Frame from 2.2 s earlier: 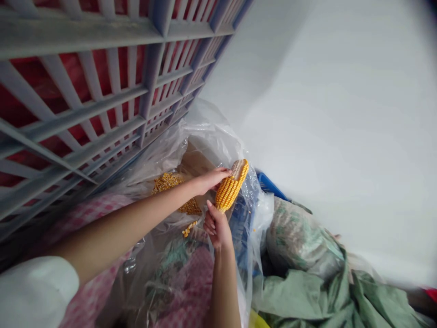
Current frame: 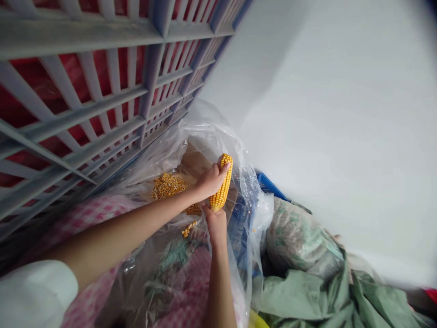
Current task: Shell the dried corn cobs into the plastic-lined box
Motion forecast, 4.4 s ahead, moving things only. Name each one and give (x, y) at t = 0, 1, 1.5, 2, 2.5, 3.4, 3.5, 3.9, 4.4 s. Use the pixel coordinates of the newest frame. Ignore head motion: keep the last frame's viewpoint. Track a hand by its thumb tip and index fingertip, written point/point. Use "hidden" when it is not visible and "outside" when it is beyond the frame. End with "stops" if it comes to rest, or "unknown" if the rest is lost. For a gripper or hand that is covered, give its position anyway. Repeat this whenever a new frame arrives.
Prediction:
left hand: (229, 164)/(224, 174) (214, 164)/(216, 166) (216, 148)/(216, 166) (218, 146)/(218, 165) (219, 150)/(219, 166) (221, 148)/(220, 167) (226, 152)/(224, 168) (220, 145)/(213, 164) (221, 149)/(216, 167)

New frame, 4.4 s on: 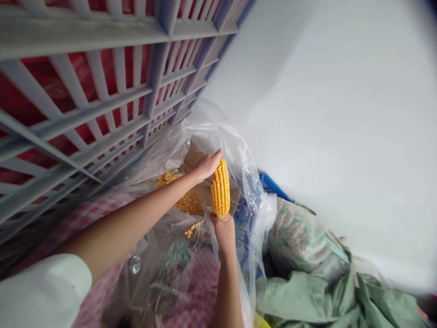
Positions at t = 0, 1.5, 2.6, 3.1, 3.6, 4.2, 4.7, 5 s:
dried yellow corn cob: (221, 189) (232, 189) (228, 190) (221, 191) (219, 191) (222, 193) (221, 193) (225, 196)
left hand: (224, 149)/(219, 166) (235, 157)/(236, 165) (224, 145)/(226, 164) (226, 154)/(215, 169) (225, 150)/(216, 169) (228, 157)/(216, 173) (226, 154)/(215, 172) (231, 158)/(221, 177)
right hand: (212, 211)/(211, 214) (213, 218)/(221, 222) (221, 215)/(220, 216) (222, 214)/(221, 214) (224, 215)/(222, 214) (230, 215)/(228, 212) (227, 216)/(225, 211) (228, 219)/(226, 215)

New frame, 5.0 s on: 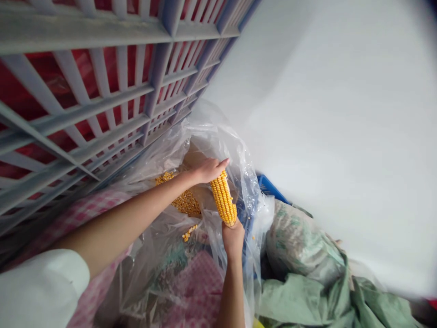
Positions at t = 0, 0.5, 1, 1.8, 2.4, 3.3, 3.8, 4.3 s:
dried yellow corn cob: (223, 197) (233, 198) (223, 191) (218, 192) (215, 194) (230, 192) (215, 197) (212, 197)
left hand: (230, 159)/(219, 178) (237, 160)/(236, 175) unknown
right hand: (226, 220)/(224, 216) (218, 221)/(218, 223) (229, 215)/(226, 214) (213, 213)/(218, 213) (213, 211)/(222, 215) (218, 214)/(220, 215) stops

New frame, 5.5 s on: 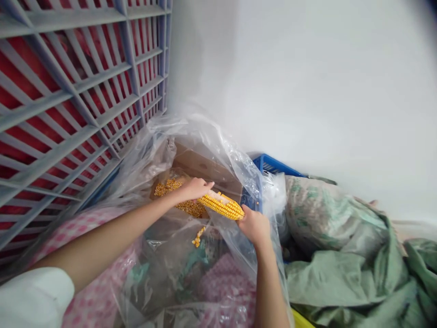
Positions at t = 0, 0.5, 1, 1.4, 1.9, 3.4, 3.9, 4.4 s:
dried yellow corn cob: (221, 204) (222, 198) (216, 206) (212, 207) (210, 213) (206, 212) stops
left hand: (217, 184)/(205, 196) (209, 163)/(209, 185) unknown
right hand: (239, 216)/(241, 216) (238, 215)/(239, 215) (231, 217)/(233, 216) (231, 218)/(233, 217) (228, 220)/(230, 219) (219, 216)/(221, 216) (222, 212)/(224, 209) (229, 186)/(228, 194)

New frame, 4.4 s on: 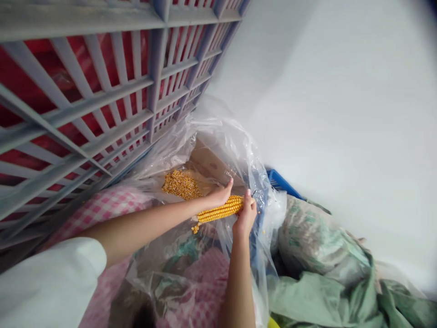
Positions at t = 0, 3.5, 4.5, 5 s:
dried yellow corn cob: (221, 210) (239, 210) hidden hidden
left hand: (234, 180)/(231, 198) (243, 199)/(230, 208) unknown
right hand: (249, 194)/(244, 200) (272, 206)/(267, 212) unknown

